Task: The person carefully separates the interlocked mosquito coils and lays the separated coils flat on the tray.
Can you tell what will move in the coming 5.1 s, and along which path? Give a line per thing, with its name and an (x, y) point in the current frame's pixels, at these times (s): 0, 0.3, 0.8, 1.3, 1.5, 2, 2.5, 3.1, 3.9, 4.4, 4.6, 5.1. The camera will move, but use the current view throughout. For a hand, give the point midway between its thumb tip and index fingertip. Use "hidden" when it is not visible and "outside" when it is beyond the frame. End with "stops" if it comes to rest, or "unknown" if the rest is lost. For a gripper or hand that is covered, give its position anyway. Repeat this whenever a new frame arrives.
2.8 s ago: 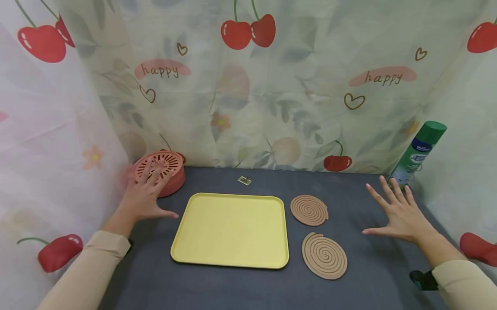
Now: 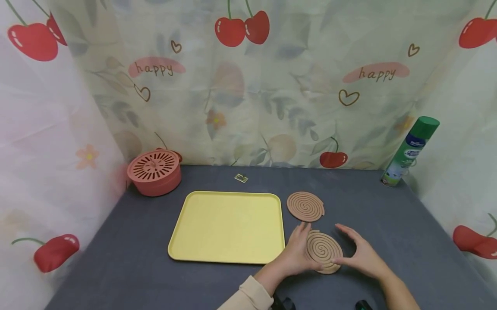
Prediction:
tan spiral mosquito coil: (323, 251) (323, 251) (323, 251) (323, 251) (323, 251) (322, 250) (319, 250) (307, 256) (284, 260) (272, 265) (269, 268) (268, 270)
tan spiral mosquito coil: (323, 251) (323, 251) (323, 251) (323, 251) (323, 251) (322, 250) (319, 250) (307, 256) (284, 260) (272, 265) (269, 268) (268, 270)
left hand: (315, 240) (316, 244) (315, 247) (314, 243) (311, 238) (308, 232) (304, 229) (294, 234) (274, 241) (263, 248) stops
right hand: (329, 238) (328, 242) (327, 246) (325, 248) (325, 248) (326, 246) (322, 246) (317, 240) (295, 239) (285, 243) (281, 244) (278, 243)

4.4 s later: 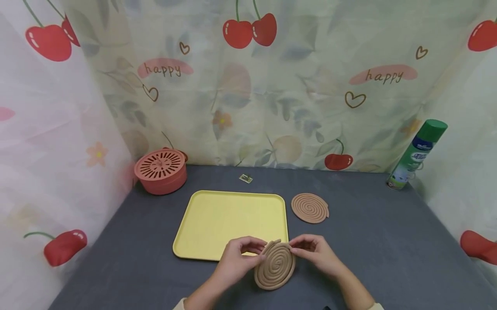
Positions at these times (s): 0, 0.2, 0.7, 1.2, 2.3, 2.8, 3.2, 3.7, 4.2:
right hand: (289, 243) (285, 244) (283, 243) (274, 240) (275, 245) (277, 248) (278, 248) (279, 249) (281, 251)

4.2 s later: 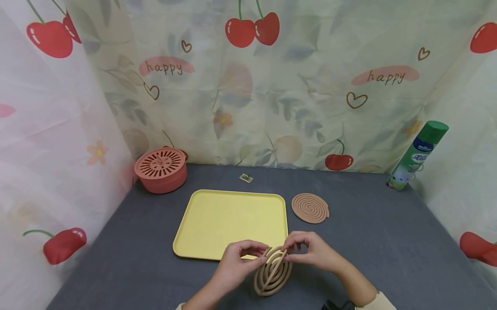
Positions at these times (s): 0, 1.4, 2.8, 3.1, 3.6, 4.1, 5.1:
right hand: (282, 251) (286, 252) (289, 256) (291, 257) stops

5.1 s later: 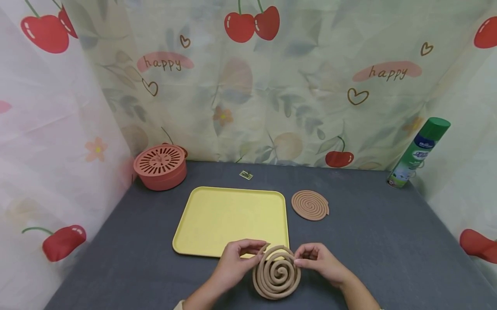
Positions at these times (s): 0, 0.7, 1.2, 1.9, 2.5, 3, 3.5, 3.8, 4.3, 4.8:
tan spiral mosquito coil: (275, 273) (273, 268) (254, 242) (222, 212) (210, 205) stops
tan spiral mosquito coil: (280, 271) (283, 260) (285, 257) stops
left hand: (265, 246) (262, 243) (240, 220) (209, 196) (198, 191) (194, 191) (195, 191) (195, 189) stops
right hand: (293, 257) (298, 249) (300, 245) stops

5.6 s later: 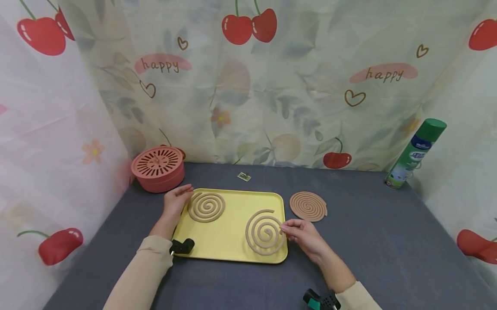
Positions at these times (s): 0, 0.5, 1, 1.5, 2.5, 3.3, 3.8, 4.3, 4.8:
tan spiral mosquito coil: (265, 232) (251, 227) (240, 229) (228, 236) (214, 240) stops
left hand: (194, 186) (198, 186) (202, 186) (205, 186) (209, 181) (212, 180) (233, 180) (257, 183) (279, 185)
right hand: (279, 224) (264, 217) (251, 218) (241, 225) (229, 231) (231, 230) (250, 214) (282, 201) (307, 193)

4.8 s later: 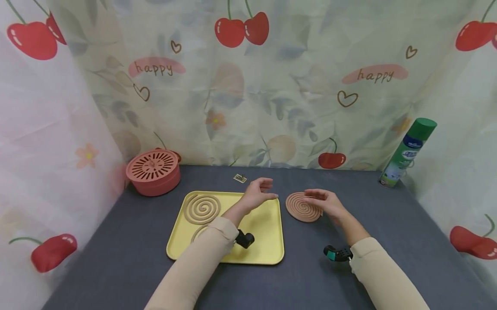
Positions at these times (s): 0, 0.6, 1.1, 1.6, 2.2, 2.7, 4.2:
brown double mosquito coil: (304, 207) (304, 207) (307, 207) (306, 206) (306, 206) (307, 208) (313, 214)
left hand: (275, 186) (302, 193) (308, 200) (304, 205) (302, 208) (300, 201) (302, 198)
right hand: (303, 194) (314, 195) (311, 198) (310, 201) (309, 203) (309, 204) (317, 200)

